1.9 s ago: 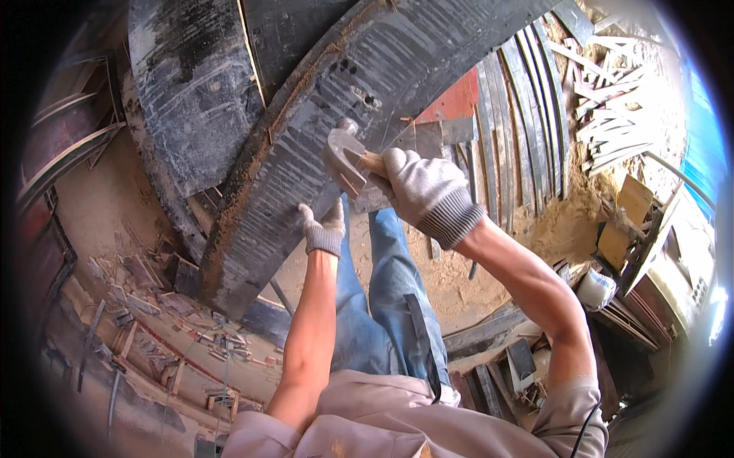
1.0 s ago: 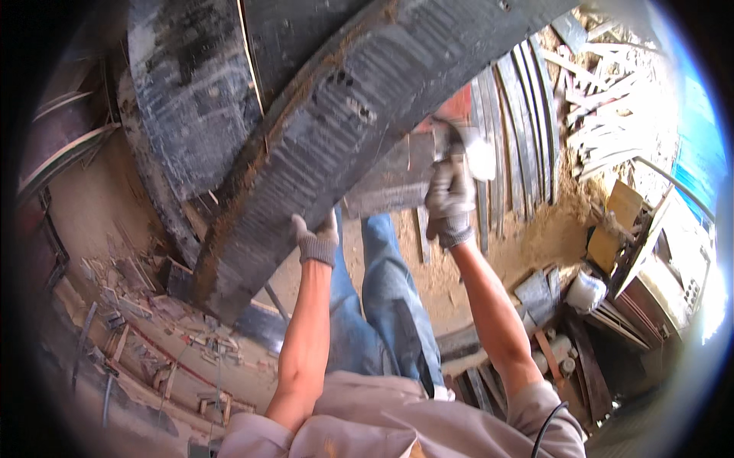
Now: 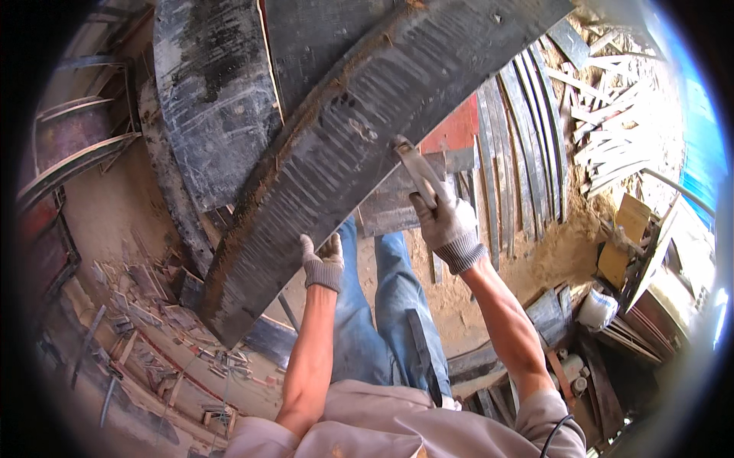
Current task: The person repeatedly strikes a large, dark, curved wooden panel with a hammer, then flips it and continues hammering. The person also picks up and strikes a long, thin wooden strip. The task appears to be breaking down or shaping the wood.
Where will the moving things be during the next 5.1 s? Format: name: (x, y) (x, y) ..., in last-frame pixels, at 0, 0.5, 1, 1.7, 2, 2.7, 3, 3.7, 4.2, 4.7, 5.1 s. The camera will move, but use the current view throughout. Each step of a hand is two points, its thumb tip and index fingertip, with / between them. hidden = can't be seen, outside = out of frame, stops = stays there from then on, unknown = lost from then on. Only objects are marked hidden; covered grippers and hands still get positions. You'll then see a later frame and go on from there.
claw hammer with wooden handle: (422, 177) (474, 190) (463, 198) (436, 188) (418, 219) (411, 275) (460, 325) (488, 358) (443, 340) (288, 257) (307, 243)
long dark streaked wooden panel: (353, 132) (356, 118) (348, 149) (329, 232) (336, 227) (338, 192) (337, 156) (339, 177) (264, 211) (277, 182) (285, 179)
left hand: (298, 236)/(313, 234) (295, 229)/(312, 228) (284, 242)/(305, 244) (236, 263)/(243, 263) (238, 267)/(242, 257) (231, 202)/(236, 195) (266, 160)/(258, 169) (409, 287)/(404, 285) (308, 322)/(300, 322) (354, 319)/(362, 312) (358, 322)/(366, 311)
right hand: (417, 202)/(428, 197) (464, 198)/(457, 211) (453, 203)/(459, 208) (441, 214)/(456, 200) (416, 238)/(434, 232) (399, 277)/(403, 279) (449, 323)/(451, 320) (479, 361)/(479, 360) (433, 352)/(440, 340) (291, 268)/(308, 260) (314, 255)/(329, 244)

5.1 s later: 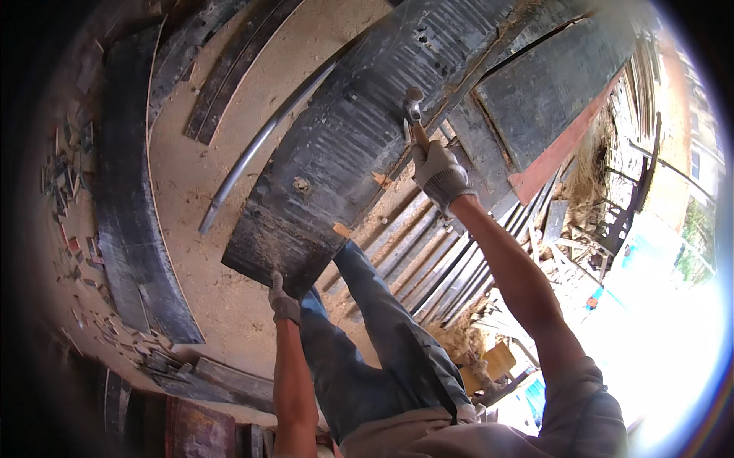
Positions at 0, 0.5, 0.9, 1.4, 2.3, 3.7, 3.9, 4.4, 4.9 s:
claw hammer with wooden handle: (419, 132) (438, 139) (451, 150) (481, 125) (473, 165) (515, 168) (533, 183) (467, 144) (422, 86)
long dark streaked wooden panel: (396, 74) (406, 77) (401, 80) (397, 87) (415, 75) (440, 75) (437, 74) (386, 67) (361, 56)
left hand: (272, 270)/(281, 266) (274, 280)/(289, 279) (274, 279)/(288, 277) (278, 281)/(285, 280) (287, 303)/(301, 294) (316, 334)/(318, 326) (308, 348)/(312, 341) (251, 395)/(292, 417) (219, 423)/(272, 444)
right hand: (415, 148)/(427, 160) (443, 155)/(440, 163) (452, 172)/(465, 160) (466, 161)/(477, 150) (473, 187)/(487, 172) (514, 196)/(520, 192) (521, 197)/(528, 195) (483, 157)/(489, 148) (444, 96)/(445, 89)

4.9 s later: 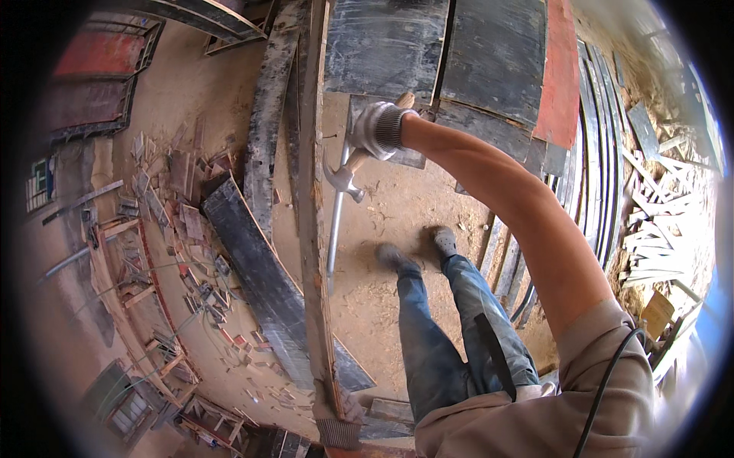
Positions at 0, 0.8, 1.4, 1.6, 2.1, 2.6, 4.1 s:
claw hammer with wooden handle: (358, 159) (357, 136) (321, 118) (328, 152) (375, 216) (463, 207) (502, 92)
long dark streaked wooden panel: (313, 177) (296, 157) (282, 147) (276, 150) (339, 125) (422, 116) (438, 86)
left hand: (309, 383)/(332, 392) (274, 378)/(295, 377) (330, 365)/(314, 358) (321, 361)/(309, 359) (288, 322)/(280, 328) (264, 305)/(263, 315) (442, 130)/(416, 91)
right hand: (375, 152)/(375, 145) (338, 147)/(340, 162) (301, 145)/(314, 143) (309, 169)/(317, 168) (344, 234)/(359, 229) (447, 207)/(445, 218) (492, 100)/(505, 106)

